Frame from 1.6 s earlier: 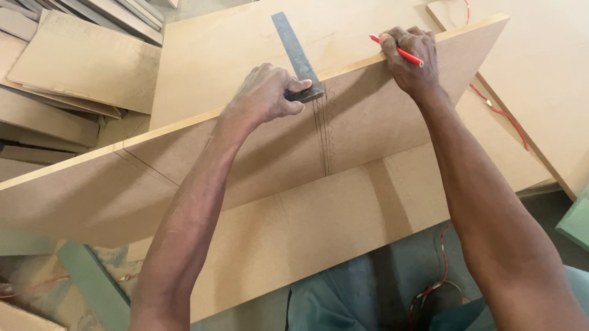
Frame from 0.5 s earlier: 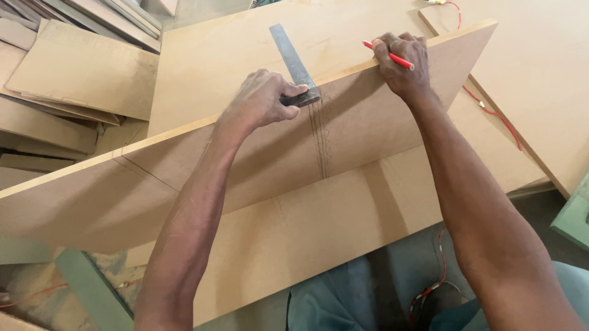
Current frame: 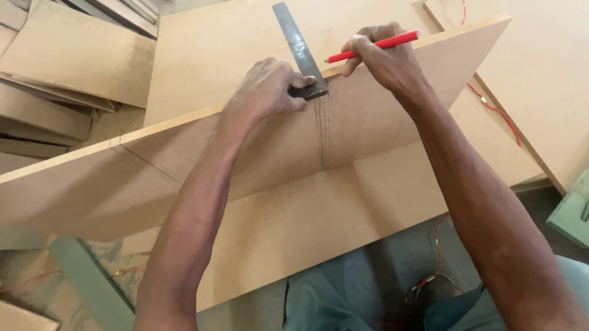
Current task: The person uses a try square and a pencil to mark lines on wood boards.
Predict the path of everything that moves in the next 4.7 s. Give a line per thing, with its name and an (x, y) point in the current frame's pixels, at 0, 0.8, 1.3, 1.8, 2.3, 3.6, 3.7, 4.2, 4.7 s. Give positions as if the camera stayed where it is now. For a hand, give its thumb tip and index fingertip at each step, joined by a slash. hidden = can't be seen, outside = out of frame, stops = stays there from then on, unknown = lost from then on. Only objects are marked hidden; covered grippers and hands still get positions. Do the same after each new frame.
metal try square: (303, 57) (299, 54) (301, 63) (302, 65) (306, 65) (304, 61) (304, 61) (304, 72) (215, 112)
red pencil: (373, 47) (353, 66) (349, 72) (392, 47) (351, 70) (353, 71) (353, 71) (354, 71) (358, 70)
long MDF board: (271, 149) (271, 147) (277, 152) (280, 153) (283, 152) (285, 154) (287, 155) (297, 153) (258, 146)
left hand: (301, 108)/(310, 81) (301, 114)/(301, 94) (303, 110)/(308, 92) (305, 114)/(317, 90) (311, 111)/(320, 89) (313, 115)/(319, 87) (314, 113)/(319, 87) (301, 98)/(307, 87) (217, 127)/(213, 112)
right hand: (359, 38)/(348, 53) (335, 58)/(335, 71) (335, 59)/(335, 72) (368, 39)/(366, 54) (330, 68)/(338, 73) (324, 79)/(339, 79) (325, 79)/(338, 79) (333, 73)/(339, 74) (339, 65)/(345, 74)

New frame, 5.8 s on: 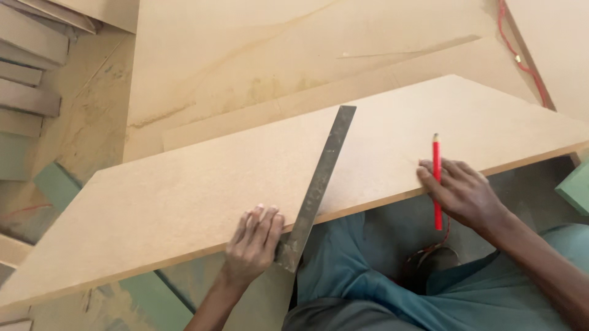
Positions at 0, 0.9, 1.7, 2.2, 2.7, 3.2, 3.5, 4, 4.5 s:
metal try square: (315, 193) (323, 131) (342, 125) (344, 126) stops
red pencil: (437, 182) (387, 140) (369, 143) (397, 118) (384, 121) (375, 129) (368, 139) (376, 145) (363, 148)
long MDF board: (281, 175) (289, 115) (293, 117) stops
left hand: (275, 226)/(276, 214) (311, 167)/(319, 145) (328, 172)/(340, 148) (332, 165)/(344, 144) (333, 166)/(344, 145) (331, 167)/(346, 146) (329, 169)/(348, 141) (328, 168)/(350, 139) (325, 172)/(349, 138)
right hand: (429, 188)/(421, 169) (396, 128)/(402, 115) (380, 157)/(390, 153) (404, 133)/(404, 118) (397, 132)/(392, 120) (391, 135)/(381, 126) (385, 139)/(376, 137) (390, 145)/(384, 146) (377, 145)/(369, 143)

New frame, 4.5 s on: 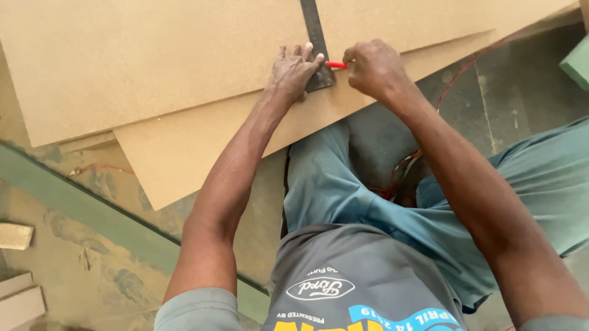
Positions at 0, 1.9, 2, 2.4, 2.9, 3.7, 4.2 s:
metal try square: (317, 43) (308, 29) (313, 32) (318, 34) (320, 30) (327, 45) (325, 48)
red pencil: (338, 65) outside outside (383, 33) outside (395, 49) (363, 82)
left hand: (297, 100)/(322, 55) (295, 89)/(317, 59) (301, 84)/(321, 55) (306, 92)/(326, 62) (306, 89)/(327, 62) (309, 82)/(328, 55) (307, 91)/(329, 55)
right hand: (355, 60)/(346, 58) outside outside (404, 30)/(398, 33) (387, 10)/outside (382, 39)/(388, 50) (362, 78)/(358, 80)

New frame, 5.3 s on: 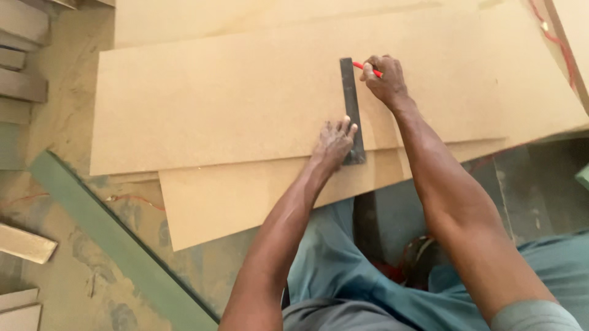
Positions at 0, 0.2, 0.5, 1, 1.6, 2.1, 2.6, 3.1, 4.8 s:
metal try square: (352, 109) (350, 109) (355, 101) (367, 130) (307, 130) (222, 146) (231, 145) (229, 146) hidden
red pencil: (368, 69) (366, 63) (379, 90) (406, 134) (356, 137) (292, 149) (272, 147) (265, 146) (244, 129)
left hand: (335, 164)/(353, 123) (335, 163)/(353, 126) (339, 157)/(357, 117) (351, 142)/(360, 117) (289, 148)/(299, 130) (204, 157)/(217, 137) (213, 148)/(224, 135) (214, 150)/(224, 136) unknown
right hand: (368, 63)/(364, 69) (367, 58)/(362, 65) (379, 86)/(375, 90) (395, 129)/(399, 129) (345, 140)/(350, 130) (284, 150)/(284, 140) (264, 146)/(265, 143) (264, 140)/(260, 140) (246, 123)/(240, 129)

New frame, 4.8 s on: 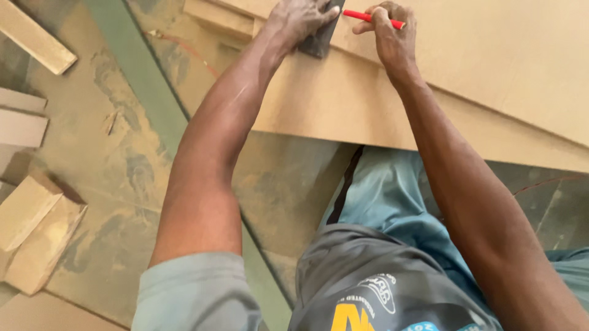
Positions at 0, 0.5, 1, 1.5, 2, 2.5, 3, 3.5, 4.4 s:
metal try square: hidden outside (335, 14) (337, 23) (343, 16) (344, 11) (344, 9) (342, 2) (329, 3)
red pencil: (373, 18) outside outside (409, 29) (410, 35) (376, 40) (375, 38) (378, 6) outside
right hand: (382, 10)/(366, 17) outside outside (412, 19)/(397, 28) (413, 25)/(400, 29) (380, 30)/(368, 34) (380, 32)/(367, 33) outside/(371, 0) outside

